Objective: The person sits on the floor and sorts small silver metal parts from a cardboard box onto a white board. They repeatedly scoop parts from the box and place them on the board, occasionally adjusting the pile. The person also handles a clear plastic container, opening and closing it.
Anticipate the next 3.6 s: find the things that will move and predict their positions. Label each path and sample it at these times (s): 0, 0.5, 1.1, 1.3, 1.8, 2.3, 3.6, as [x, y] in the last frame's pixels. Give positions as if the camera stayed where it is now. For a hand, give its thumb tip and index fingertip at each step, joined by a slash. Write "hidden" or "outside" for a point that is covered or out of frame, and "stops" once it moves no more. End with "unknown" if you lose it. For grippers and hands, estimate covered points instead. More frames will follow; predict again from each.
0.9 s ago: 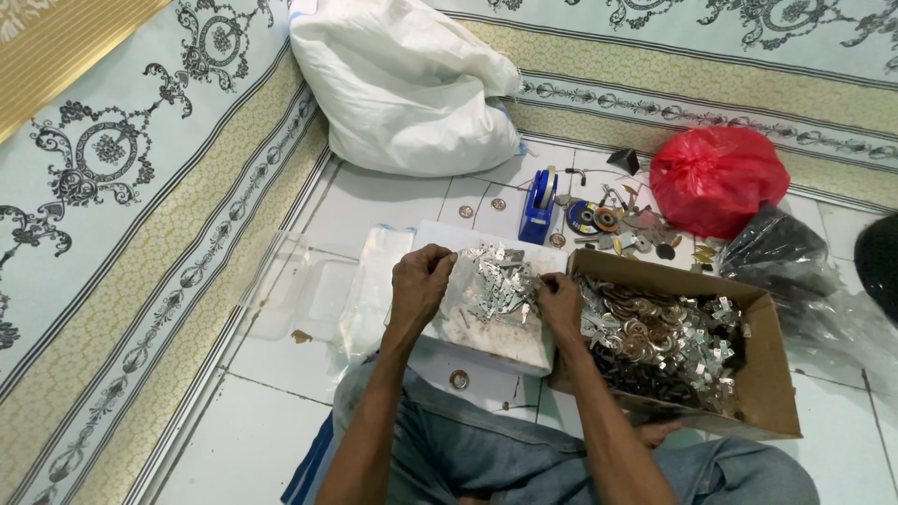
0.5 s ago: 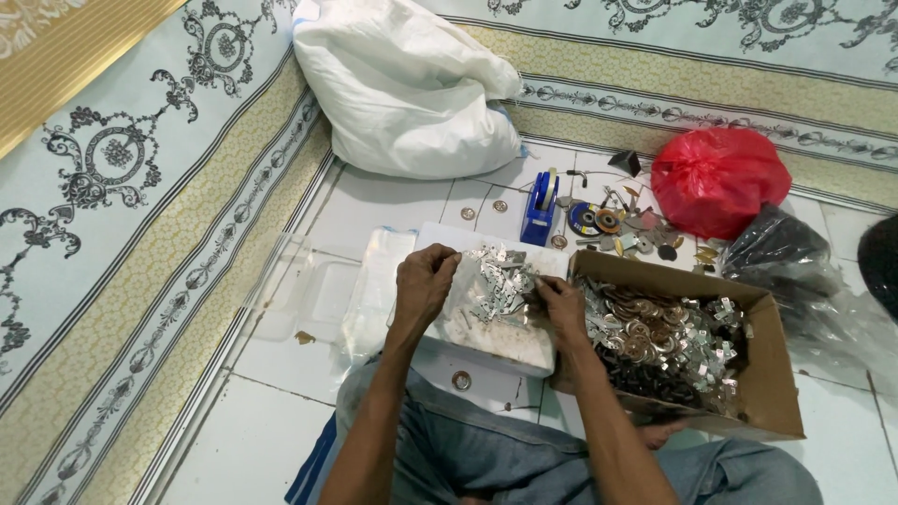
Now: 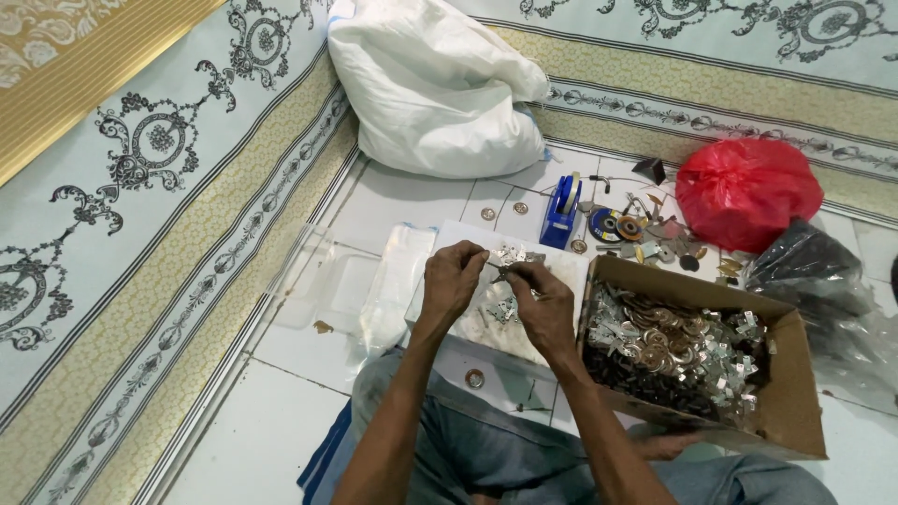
small clear plastic bag: [485, 281] [477, 284] [458, 279] [458, 278] [471, 256] [515, 283] [504, 277]
small flat metal part: [502, 274] [480, 265] hidden hidden hidden hidden hidden
left hand: [485, 253]/[486, 257] [477, 245]/[480, 248] [458, 245]/[459, 246] [455, 244]/[458, 247] [461, 225]/[464, 229] [506, 269]/[504, 270] [496, 257]/[496, 258]
right hand: [507, 276]/[507, 267] [497, 280]/[480, 271] [477, 272]/[459, 265] [479, 273]/[469, 274] [484, 261]/[476, 251] [537, 294]/[554, 283] [552, 287]/[555, 280]

